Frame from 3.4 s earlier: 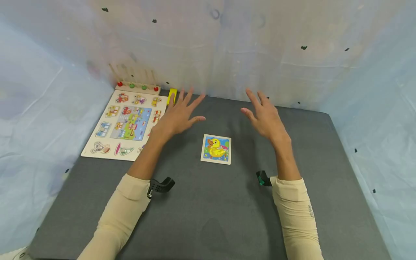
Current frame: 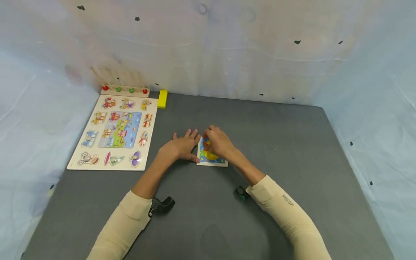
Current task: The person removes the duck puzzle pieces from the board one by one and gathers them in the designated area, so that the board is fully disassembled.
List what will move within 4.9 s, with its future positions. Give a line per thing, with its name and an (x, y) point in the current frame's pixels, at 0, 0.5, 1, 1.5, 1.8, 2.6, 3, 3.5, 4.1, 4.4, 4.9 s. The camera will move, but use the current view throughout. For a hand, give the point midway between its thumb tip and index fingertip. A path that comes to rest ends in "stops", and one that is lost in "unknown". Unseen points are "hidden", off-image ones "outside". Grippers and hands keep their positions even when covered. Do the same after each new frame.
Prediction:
blue corner jigsaw piece with orange beak: hidden (206, 143) (215, 136) (245, 140) stops
right hand: (201, 145) (201, 142) (211, 136) (242, 138) (241, 139) (234, 137) (213, 144) (210, 146) stops

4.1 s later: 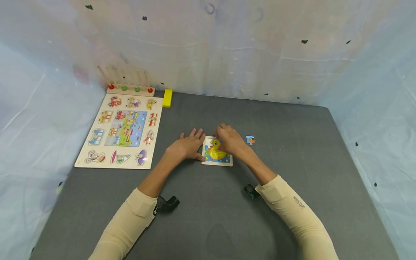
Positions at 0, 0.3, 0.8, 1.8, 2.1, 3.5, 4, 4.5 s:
yellow and blue duck head jigsaw piece: (216, 143) (216, 143) (216, 143) (218, 143) (218, 142) (262, 137) stops
right hand: (215, 144) (215, 145) (215, 145) (215, 145) (215, 143) (263, 132) (261, 136) (261, 139)

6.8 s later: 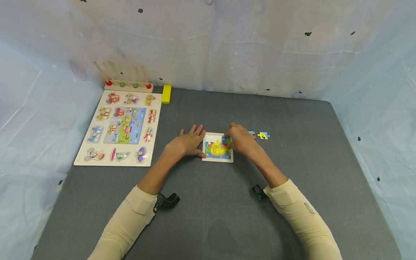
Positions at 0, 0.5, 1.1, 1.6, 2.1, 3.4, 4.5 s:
blue and green corner jigsaw piece: (226, 139) (226, 139) (226, 139) (234, 136) (264, 130) (277, 135) (277, 135)
right hand: (223, 142) (222, 141) (223, 141) (232, 136) (264, 129) (277, 132) (222, 138)

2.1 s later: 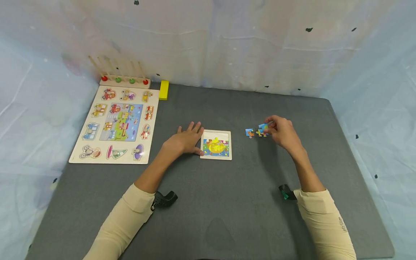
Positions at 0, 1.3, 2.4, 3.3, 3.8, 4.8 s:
blue and green corner jigsaw piece: (263, 128) (276, 132) stops
right hand: (262, 127) (276, 130) (221, 135) (207, 146) (206, 147) (213, 138)

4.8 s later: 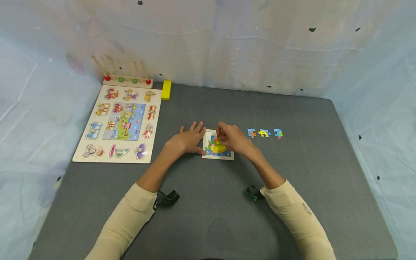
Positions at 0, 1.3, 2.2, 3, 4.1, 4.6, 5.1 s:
blue, orange and yellow edge jigsaw piece: (215, 139) (253, 143) (253, 143) (253, 144) hidden (255, 144) (255, 144)
right hand: (215, 138) (255, 141) (253, 144) (253, 142) (228, 139) (214, 145) (215, 145)

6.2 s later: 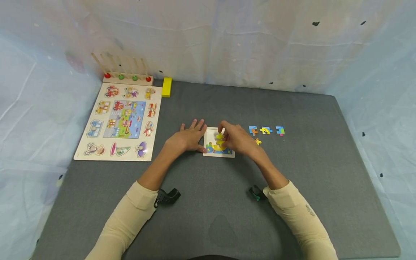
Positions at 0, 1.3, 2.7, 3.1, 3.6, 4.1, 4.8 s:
yellow duck body jigsaw piece: (220, 138) (265, 134) (267, 142) stops
right hand: (218, 138) (265, 135) (268, 142) (267, 141) (262, 138) (233, 141) (228, 145)

